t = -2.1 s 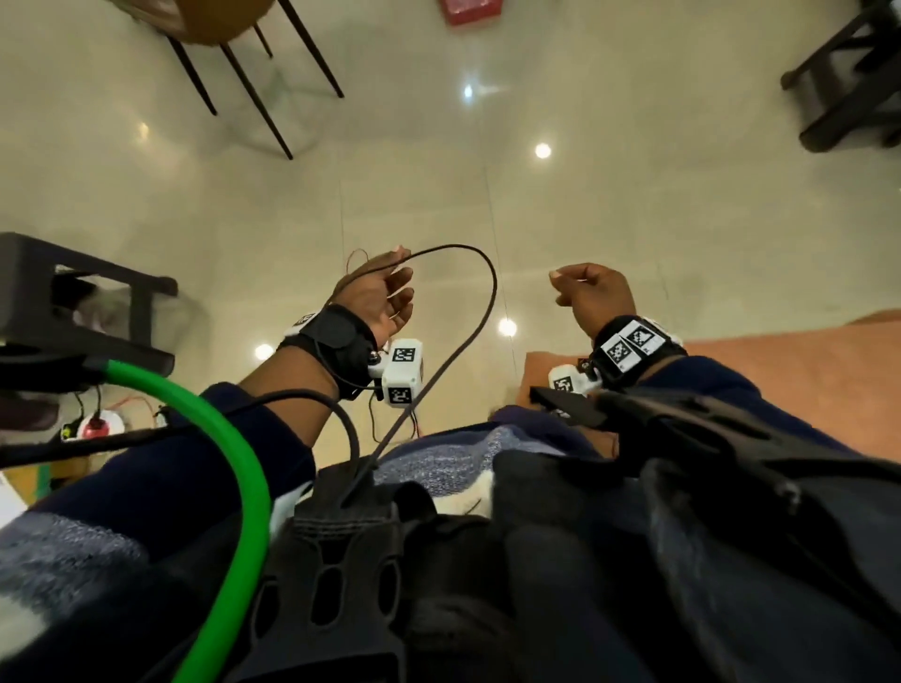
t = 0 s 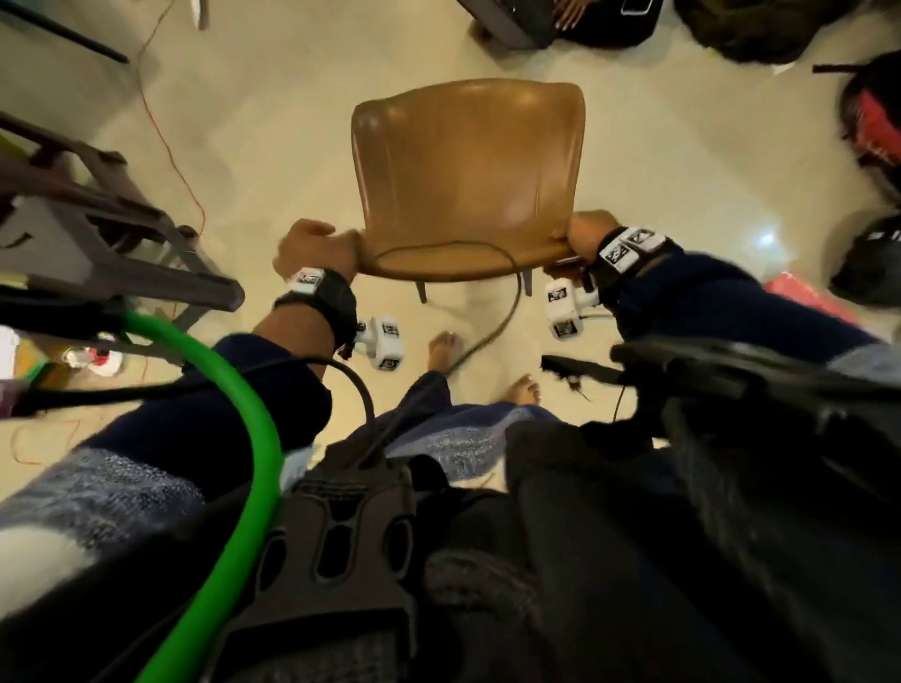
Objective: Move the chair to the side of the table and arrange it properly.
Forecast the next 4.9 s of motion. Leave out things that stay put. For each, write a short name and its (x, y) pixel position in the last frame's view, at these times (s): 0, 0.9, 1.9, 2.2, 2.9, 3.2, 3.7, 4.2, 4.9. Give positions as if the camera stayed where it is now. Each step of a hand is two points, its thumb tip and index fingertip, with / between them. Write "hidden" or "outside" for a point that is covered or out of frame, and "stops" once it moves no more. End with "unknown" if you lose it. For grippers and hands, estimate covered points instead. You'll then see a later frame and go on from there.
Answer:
brown leather chair: (467, 190) (498, 225) outside outside outside outside outside outside outside
left hand: (360, 229)/(339, 238) (407, 281)/(411, 284) (603, 534)/(600, 506) (606, 529)/(603, 524) (603, 588)/(600, 577) outside outside outside outside
right hand: (561, 231)/(552, 242) (583, 339)/(599, 359) outside outside outside outside outside outside outside

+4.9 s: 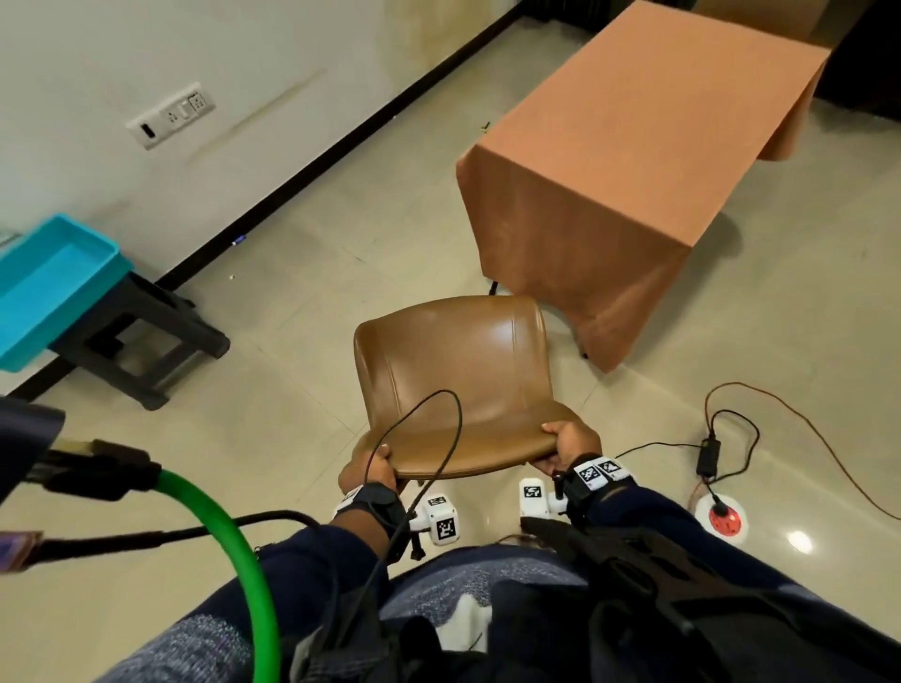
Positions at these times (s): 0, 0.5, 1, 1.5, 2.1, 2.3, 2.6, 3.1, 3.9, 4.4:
brown leather chair: (459, 387) (495, 360) (501, 345) (498, 326) (512, 310) (512, 312) (511, 314) (514, 302) (494, 257) (494, 257)
left hand: (392, 449)/(383, 446) (419, 382)/(410, 380) (389, 315)/(390, 312) (388, 279)/(389, 277) (410, 250)/(410, 253) (412, 253)/(412, 255) (412, 261)/(410, 263) (417, 258)/(408, 251) (565, 298)/(555, 295) (681, 316)/(672, 310)
right hand: (539, 434)/(546, 425) (563, 409)/(572, 404) (490, 387)/(509, 395) (481, 349)/(496, 349) (504, 321)/(517, 324) (506, 324)/(518, 327) (512, 324)/(517, 331) (510, 306)/(532, 322) (622, 348)/(638, 348) (727, 336)/(735, 333)

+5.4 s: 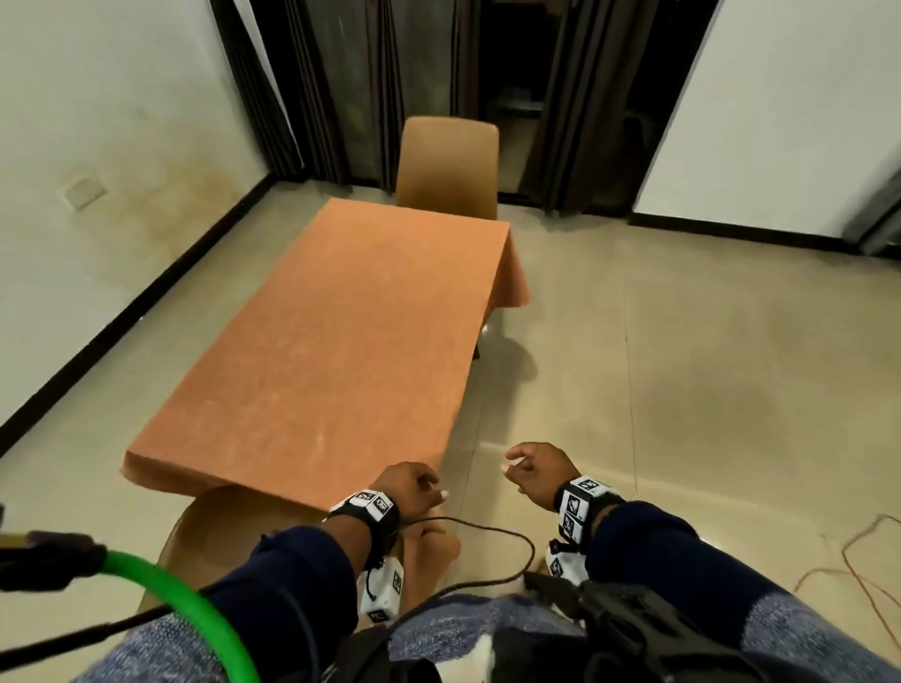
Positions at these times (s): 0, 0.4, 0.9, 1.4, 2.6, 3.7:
left hand: (446, 494)/(435, 482) (491, 371)/(475, 370) (496, 284)/(496, 294) (467, 231)/(465, 243) (472, 227)/(445, 238) (455, 378)/(400, 396)
right hand: (497, 471)/(501, 464) (572, 348)/(570, 348) (597, 276)/(595, 276) (546, 220)/(545, 222) (489, 217)/(493, 218) (467, 286)/(447, 270)

